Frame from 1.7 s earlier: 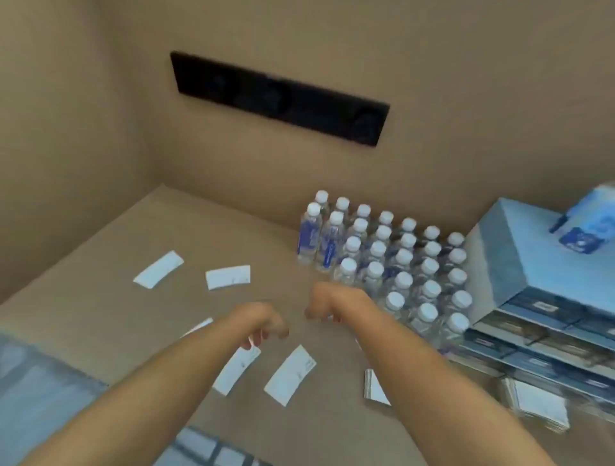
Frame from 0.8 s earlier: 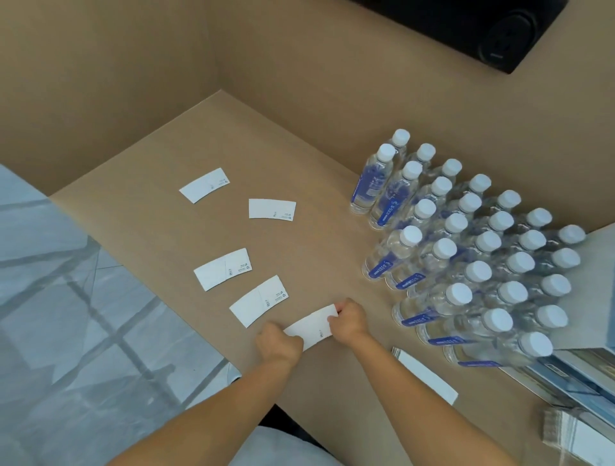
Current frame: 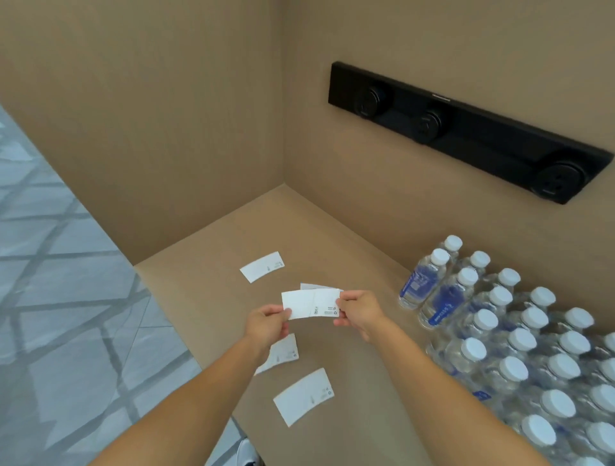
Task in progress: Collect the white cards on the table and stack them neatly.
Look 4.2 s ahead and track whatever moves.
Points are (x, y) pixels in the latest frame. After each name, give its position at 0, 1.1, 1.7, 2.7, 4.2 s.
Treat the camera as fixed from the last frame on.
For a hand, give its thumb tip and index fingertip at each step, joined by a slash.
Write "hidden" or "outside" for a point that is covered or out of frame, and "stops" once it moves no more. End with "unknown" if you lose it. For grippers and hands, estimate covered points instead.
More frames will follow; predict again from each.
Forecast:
white card: (311, 304) (258, 262) (258, 262) (262, 263) hidden
white card: (315, 286) (315, 286) (315, 286) (320, 294) (261, 263)
left hand: (290, 314)/(288, 314) (244, 274)/(243, 273) (246, 274)/(243, 274) (300, 288)/(297, 295) (245, 271)/(243, 269)
right hand: (339, 303)/(336, 301) (286, 258)/(275, 262) (283, 257)/(276, 261) (351, 301)/(348, 299) (289, 259)/(275, 260)

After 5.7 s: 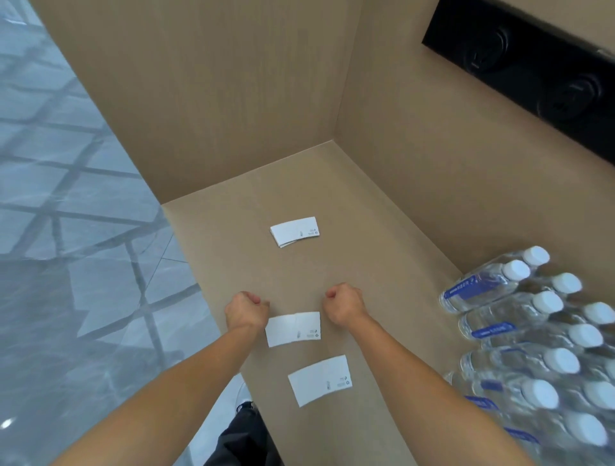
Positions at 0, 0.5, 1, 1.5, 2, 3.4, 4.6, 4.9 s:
white card: (293, 328) (293, 328) (295, 309) (299, 257) (293, 227) stops
white card: (320, 380) (320, 380) (320, 380) (320, 380) (320, 380) (320, 380) (315, 285) (306, 244)
left hand: (265, 299)/(260, 301) (268, 336)/(267, 347) (271, 319)/(265, 310) (275, 260)/(270, 256) (276, 233)/(271, 228) (292, 352)/(289, 341) (289, 298)/(286, 289) (282, 250)/(278, 245)
right hand: (330, 300)/(325, 298) (321, 330)/(320, 332) (319, 316)/(322, 309) (325, 263)/(321, 257) (314, 227)/(314, 220) (357, 349)/(346, 338) (341, 291)/(343, 281) (329, 244)/(327, 237)

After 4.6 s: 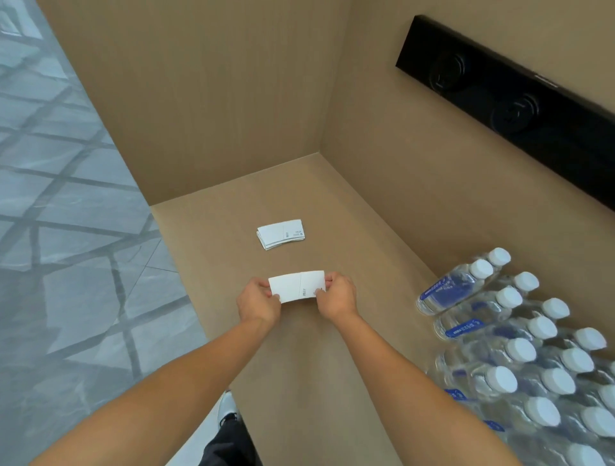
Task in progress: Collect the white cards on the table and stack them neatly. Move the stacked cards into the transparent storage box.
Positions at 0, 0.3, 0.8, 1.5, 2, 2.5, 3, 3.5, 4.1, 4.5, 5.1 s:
white card: (297, 285) (289, 246) (282, 234) (282, 237) (286, 246) (305, 274) (345, 345) (370, 438) outside outside outside
left hand: (272, 296)/(269, 287) (266, 251)/(263, 247) (262, 234)/(260, 234) (264, 235)/(261, 234) (266, 241)/(263, 229) (285, 266)/(294, 255) (325, 360)/(336, 332) (342, 428)/(354, 415) outside outside outside
right hand: (322, 290)/(324, 281) (312, 246)/(310, 240) (304, 231)/(301, 227) (302, 232)/(299, 235) (305, 251)/(308, 244) (312, 285)/(318, 282) (350, 374)/(367, 361) outside/(395, 457) outside outside outside

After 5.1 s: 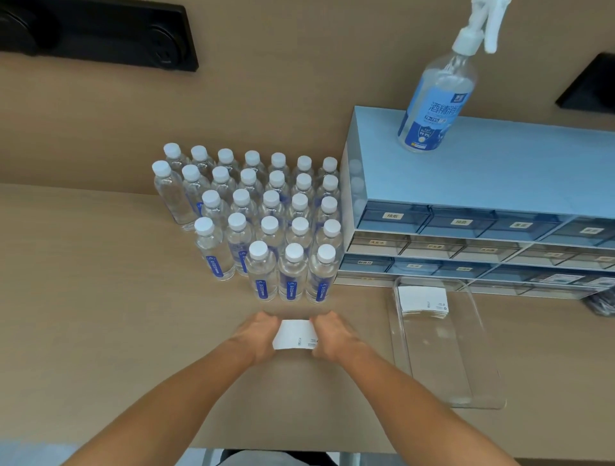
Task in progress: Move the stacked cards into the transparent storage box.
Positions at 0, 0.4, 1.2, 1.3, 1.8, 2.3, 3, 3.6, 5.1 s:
white card: (295, 334) (292, 332) (291, 331) (291, 332) (292, 331) (295, 328) (292, 336) (306, 346) (450, 338)
stack of white cards: (295, 339) (292, 336) (291, 335) (290, 335) (292, 336) (295, 333) (293, 340) (306, 349) (451, 341)
left hand: (270, 345)/(275, 327) (272, 341)/(275, 316) (273, 340)/(276, 318) (273, 344)/(275, 316) (269, 296)/(253, 323) (270, 317)/(278, 326) (275, 337)/(271, 336) (288, 344)/(290, 327) (424, 332)/(424, 318)
right hand: (316, 349)/(314, 331) (316, 345)/(312, 322) (314, 343)/(309, 316) (314, 348)/(310, 317) (317, 306)/(337, 313) (308, 325)/(309, 325) (312, 337)/(312, 332) (325, 344)/(324, 327) (471, 338)/(460, 323)

